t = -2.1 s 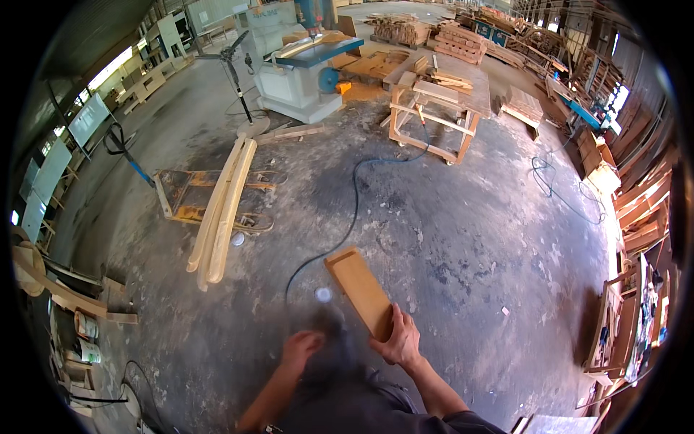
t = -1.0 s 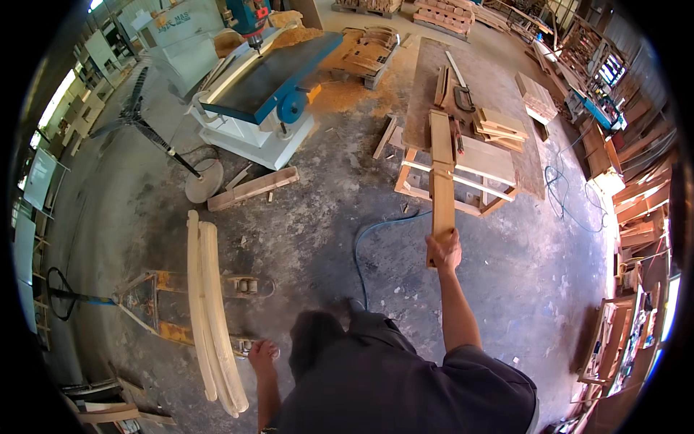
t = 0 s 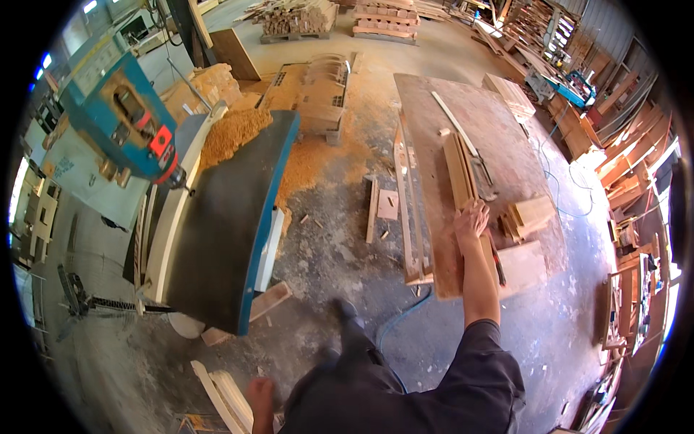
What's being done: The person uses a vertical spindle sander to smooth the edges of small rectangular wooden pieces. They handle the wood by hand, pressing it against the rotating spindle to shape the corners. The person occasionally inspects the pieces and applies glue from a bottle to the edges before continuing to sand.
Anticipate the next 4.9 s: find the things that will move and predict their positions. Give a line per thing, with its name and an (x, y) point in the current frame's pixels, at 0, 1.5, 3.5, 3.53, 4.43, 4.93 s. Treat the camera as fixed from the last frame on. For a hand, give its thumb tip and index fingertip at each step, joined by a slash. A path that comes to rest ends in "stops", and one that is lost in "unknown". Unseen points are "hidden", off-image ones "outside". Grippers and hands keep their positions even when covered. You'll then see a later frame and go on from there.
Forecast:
rectangular wooden board: (460, 176) (250, 239) (261, 206) (261, 206) (261, 199) (262, 193)
left hand: (267, 382)/(267, 381) (228, 252)/(223, 238) (236, 206)/(231, 194) (237, 206)/(231, 194) (239, 200)/(234, 189) (239, 196)/(233, 186)
right hand: (460, 211)/(471, 203) (262, 265)/(254, 240) (259, 225)/(250, 201) (259, 224)/(250, 200) (259, 218)/(253, 195) (259, 212)/(255, 189)

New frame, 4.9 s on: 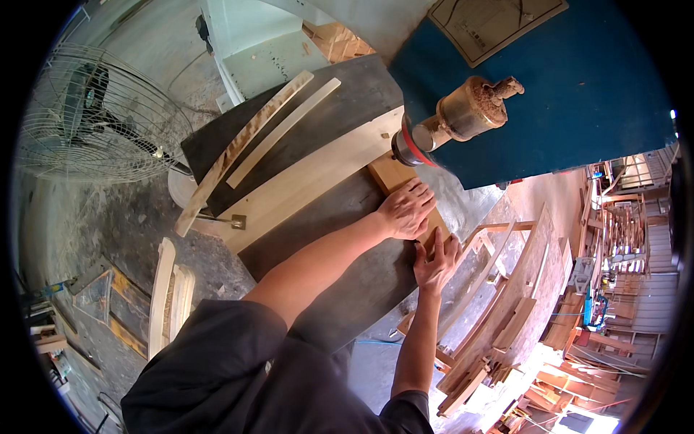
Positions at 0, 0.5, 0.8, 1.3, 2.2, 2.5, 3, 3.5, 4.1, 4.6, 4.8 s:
rectangular wooden board: (412, 202) (415, 200) (416, 199) (418, 197) (422, 195) (424, 193) stops
left hand: (422, 217)/(429, 204) (427, 215)/(432, 202) (429, 214)/(433, 199) (431, 213)/(435, 198) (433, 211)/(440, 193) (437, 210)/(440, 194) stops
right hand: (419, 245)/(439, 228) (423, 242)/(442, 226) (424, 241)/(443, 224) (426, 239)/(445, 222) (430, 236)/(448, 220) stops

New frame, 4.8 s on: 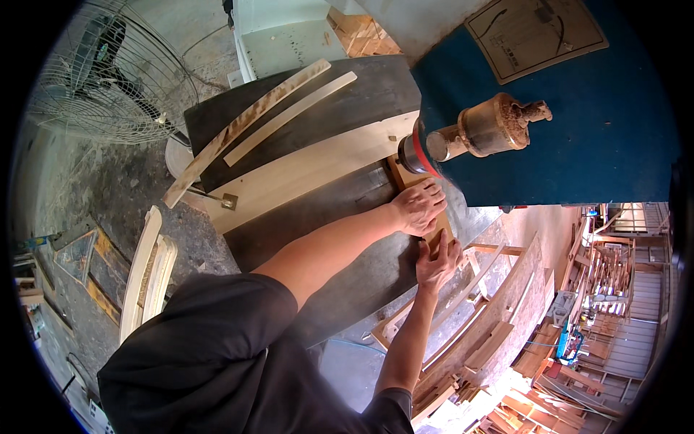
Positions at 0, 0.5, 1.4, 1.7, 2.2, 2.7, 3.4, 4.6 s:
rectangular wooden board: (424, 201) (424, 200) (426, 201) (430, 206) (404, 261) (362, 260) (378, 220) (398, 213)
left hand: (434, 219)/(440, 202) (436, 219)/(441, 202) (436, 218)/(440, 204) (438, 216)/(444, 203) (402, 276)/(418, 260) (347, 276)/(374, 264) (389, 233)/(401, 221) (408, 228)/(416, 213)
right hand: (424, 244)/(444, 231) (425, 244)/(445, 230) (426, 241)/(447, 230) (428, 240)/(448, 228) (381, 305)/(400, 295) (368, 305)/(390, 281) (378, 266)/(401, 252) (397, 257)/(418, 242)

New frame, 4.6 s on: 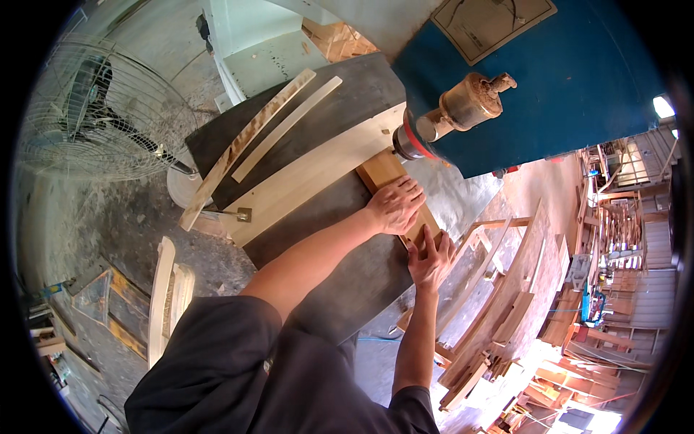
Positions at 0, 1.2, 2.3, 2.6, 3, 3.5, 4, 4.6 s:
rectangular wooden board: (402, 202) (409, 197) (412, 194) (413, 194) (415, 193) stops
left hand: (415, 213)/(419, 198) (419, 207)/(425, 195) (424, 202)/(430, 191) (425, 201)/(431, 189) (426, 200)/(432, 187) (429, 198)/(433, 187) stops
right hand: (409, 244)/(426, 226) (417, 238)/(432, 221) (422, 234)/(437, 216) (423, 232)/(438, 215) (424, 231)/(439, 213) stops

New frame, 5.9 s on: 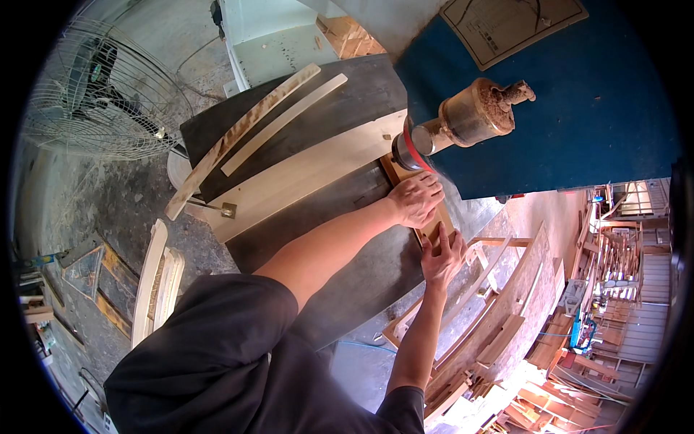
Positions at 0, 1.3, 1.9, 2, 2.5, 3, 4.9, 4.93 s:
rectangular wooden board: (419, 199) (420, 199) (421, 198) (421, 198) (442, 210) (464, 185) (451, 397) (451, 397)
rectangular wooden board: (502, 339) (502, 339) (502, 339) (502, 339) (502, 339) (502, 339) (502, 326) (498, 319)
left hand: (433, 209)/(436, 196) (435, 209)/(437, 197) (434, 209)/(435, 198) (434, 211)/(435, 199) (443, 201)/(454, 192) (351, 319)/(360, 320) (340, 358)/(349, 357) (343, 360)/(354, 358)
right hand: (426, 239)/(443, 224) (427, 239)/(444, 223) (427, 238)/(445, 222) (428, 238)/(445, 222) (433, 230)/(451, 215) (449, 211)/(467, 208) (478, 340)/(482, 337) (473, 341)/(478, 336)

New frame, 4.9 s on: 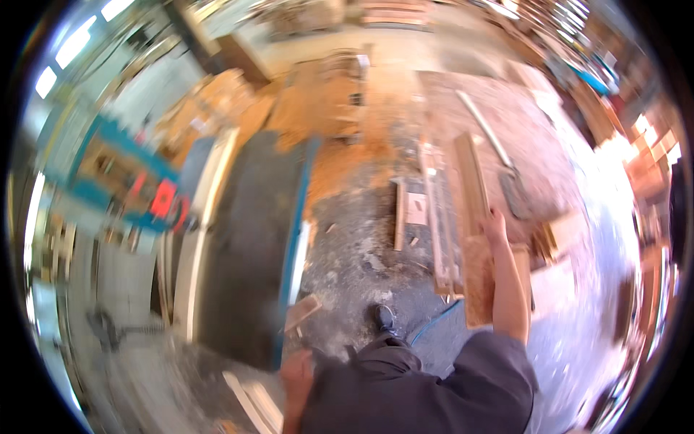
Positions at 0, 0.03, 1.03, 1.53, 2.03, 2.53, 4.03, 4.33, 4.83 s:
rectangular wooden board: (473, 182) (453, 186) (227, 281) (226, 268) (234, 252) (236, 247) (239, 239) stops
left hand: (304, 359)/(309, 354) (305, 358)/(310, 352) (247, 279)/(241, 267) (244, 259)/(239, 251) (255, 247)/(250, 236) (257, 242)/(252, 230) (261, 235)/(255, 223) (260, 232)/(255, 222) (260, 229)/(254, 219)
right hand: (476, 218)/(478, 210) (467, 227)/(468, 216) (281, 292)/(273, 274) (275, 279)/(268, 260) (281, 266)/(271, 246) (283, 260)/(274, 241) (283, 253)/(273, 234) stops

